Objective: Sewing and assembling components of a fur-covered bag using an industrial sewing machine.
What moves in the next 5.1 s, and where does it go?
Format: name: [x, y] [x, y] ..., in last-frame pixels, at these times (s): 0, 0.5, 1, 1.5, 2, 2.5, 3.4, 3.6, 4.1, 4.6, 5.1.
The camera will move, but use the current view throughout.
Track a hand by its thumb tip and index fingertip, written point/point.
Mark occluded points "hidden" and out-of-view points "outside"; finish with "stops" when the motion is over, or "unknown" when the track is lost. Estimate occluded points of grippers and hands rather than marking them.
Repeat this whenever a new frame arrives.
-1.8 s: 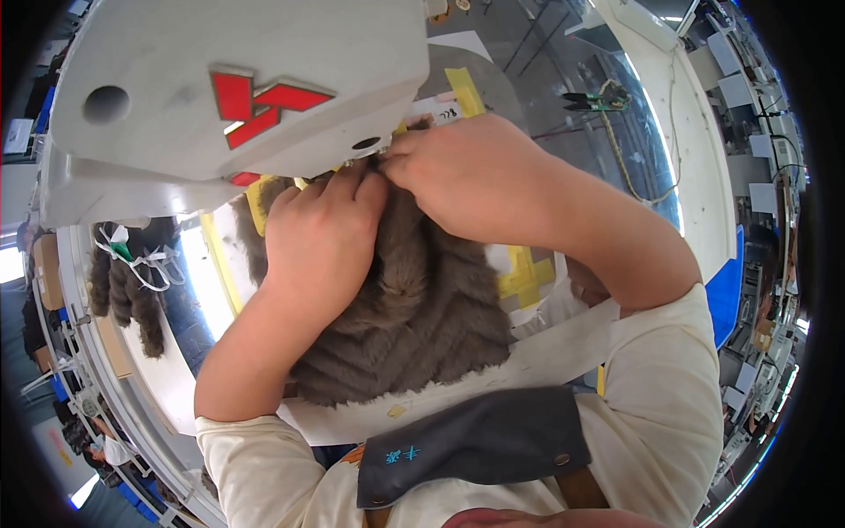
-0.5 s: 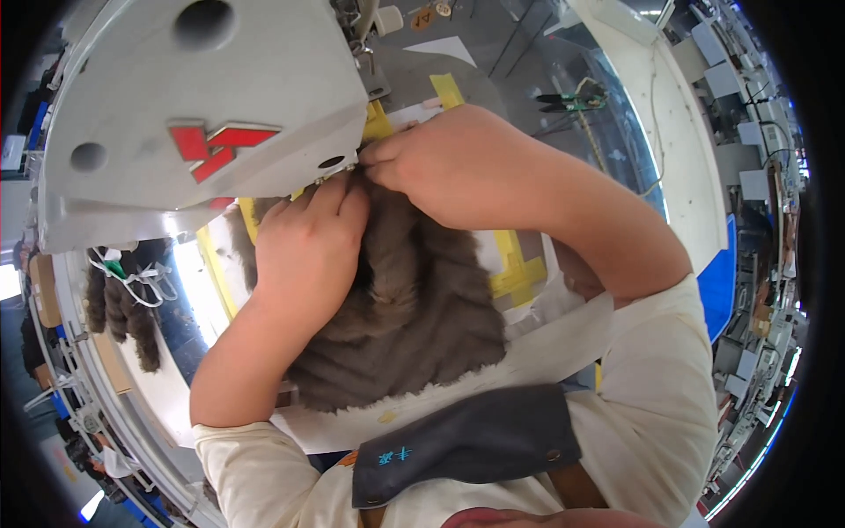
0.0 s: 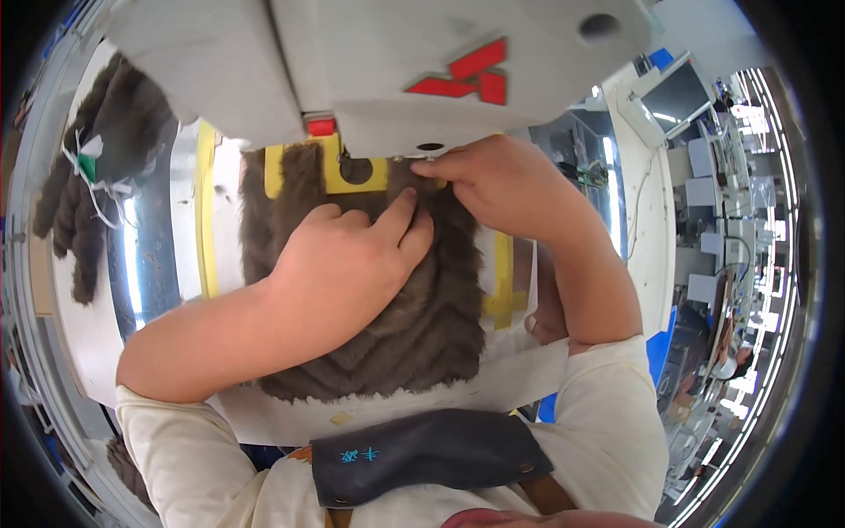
brown fur bag panel with fur handle: [376, 290] [388, 305] [390, 303] [393, 288] [381, 284] [361, 284] [351, 289] [350, 294] [352, 300] [337, 284] [379, 257]
left hand: [375, 261]/[412, 216] [386, 261]/[411, 211] [383, 253]/[410, 204] [378, 227]/[409, 173] [361, 225]/[391, 171] [354, 221]/[375, 180] [355, 229]/[374, 200] [348, 249]/[374, 213] [351, 262]/[394, 212] [333, 270]/[387, 206] [427, 306]/[415, 279]
right hand: [465, 180]/[430, 171] [468, 175]/[431, 168] [466, 170]/[429, 161] [462, 145]/[445, 133] [449, 140]/[437, 129] [452, 188]/[414, 175] [440, 206]/[414, 192] [438, 217]/[420, 208] [445, 223]/[427, 213] [424, 222]/[418, 216] [474, 234]/[474, 226]

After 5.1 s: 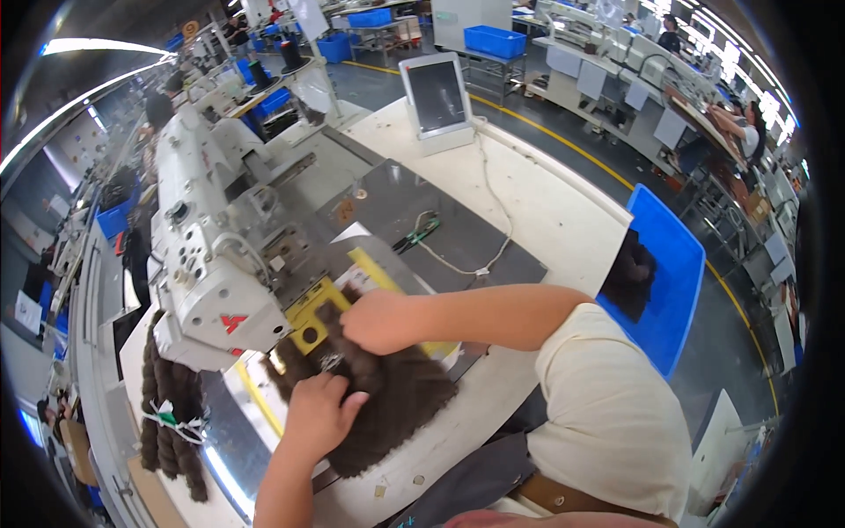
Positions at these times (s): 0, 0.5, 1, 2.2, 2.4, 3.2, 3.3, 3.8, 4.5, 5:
brown fur bag panel with fur handle: [367, 389] [384, 376] [399, 409] [662, 241] [630, 265] hidden hidden hidden hidden hidden
left hand: [361, 397]/[344, 387] [402, 390]/[374, 400] [432, 454]/[394, 458] [341, 396]/[340, 404] [342, 396]/[340, 406] [336, 442]/[321, 446] [283, 483]/[272, 487] outside outside outside
right hand: [370, 340]/[372, 334] [410, 333]/[403, 304] [412, 362]/[400, 351] [692, 221]/[692, 218] [676, 246]/[679, 257] [612, 191]/[610, 185] [577, 203]/[570, 197] [432, 310]/[429, 308] [416, 337]/[414, 335] [412, 354]/[408, 351]

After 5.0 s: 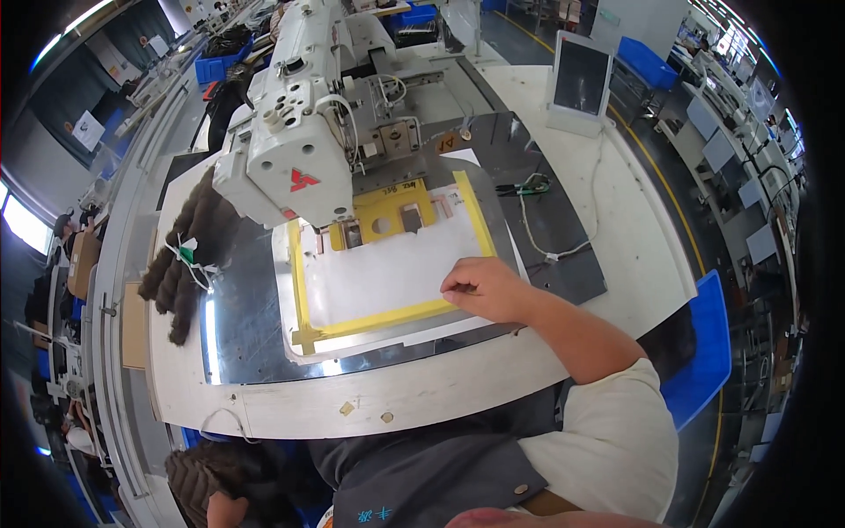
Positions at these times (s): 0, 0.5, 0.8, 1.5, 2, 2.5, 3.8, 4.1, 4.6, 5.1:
brown fur panel with black straps: [231, 482] [229, 483] [229, 484] [241, 489] [219, 494] [216, 495] [392, 414] [379, 379] [392, 366] [400, 357]
left hand: [247, 501]/[230, 491] [242, 500]/[236, 493] [242, 501]/[235, 489] [246, 506]/[246, 492] [228, 487]/[226, 492] [224, 514]/[218, 501] [325, 381]/[324, 363] [335, 326]/[343, 307] [338, 265]/[343, 254] [324, 241]/[310, 247]
right hand: [450, 297]/[448, 293] [450, 297]/[447, 293] [451, 298]/[448, 293] [464, 288]/[463, 285] [265, 447]/[270, 424] [245, 470]/[253, 459] [498, 388]/[479, 356] [476, 311]/[450, 279] [439, 241]/[438, 238] [464, 210]/[473, 212]

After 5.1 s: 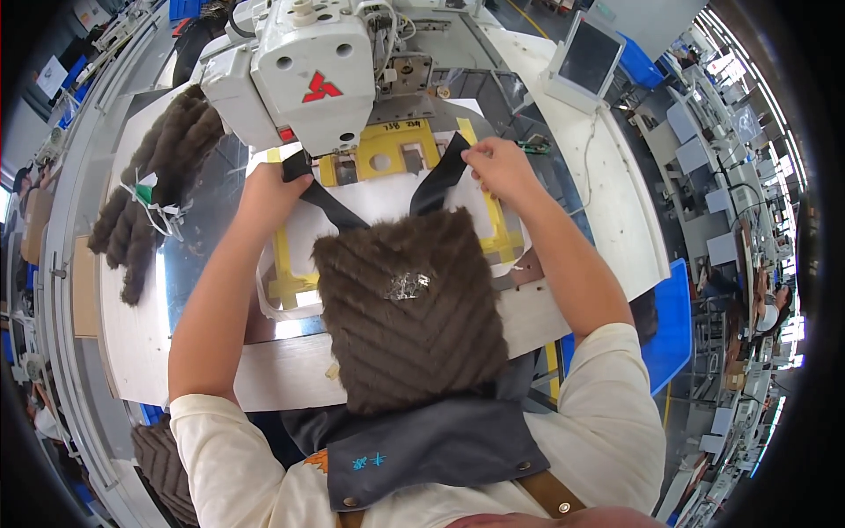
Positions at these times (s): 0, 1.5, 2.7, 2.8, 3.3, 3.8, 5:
brown fur panel with black straps: [411, 310] [414, 289] [399, 244] [400, 243] [403, 240] [393, 242] [397, 245]
left hand: [307, 178]/[288, 185] [333, 262]/[319, 233] [310, 199]/[304, 181] [309, 204]/[303, 181] [306, 211]/[305, 189] [318, 209]/[310, 180] [314, 205]/[309, 187]
right hand: [464, 159]/[471, 163] [480, 229]/[481, 216] [443, 175]/[441, 152] [444, 180]/[442, 154] [448, 185]/[444, 164] [456, 177]/[448, 158] [452, 176]/[447, 149]

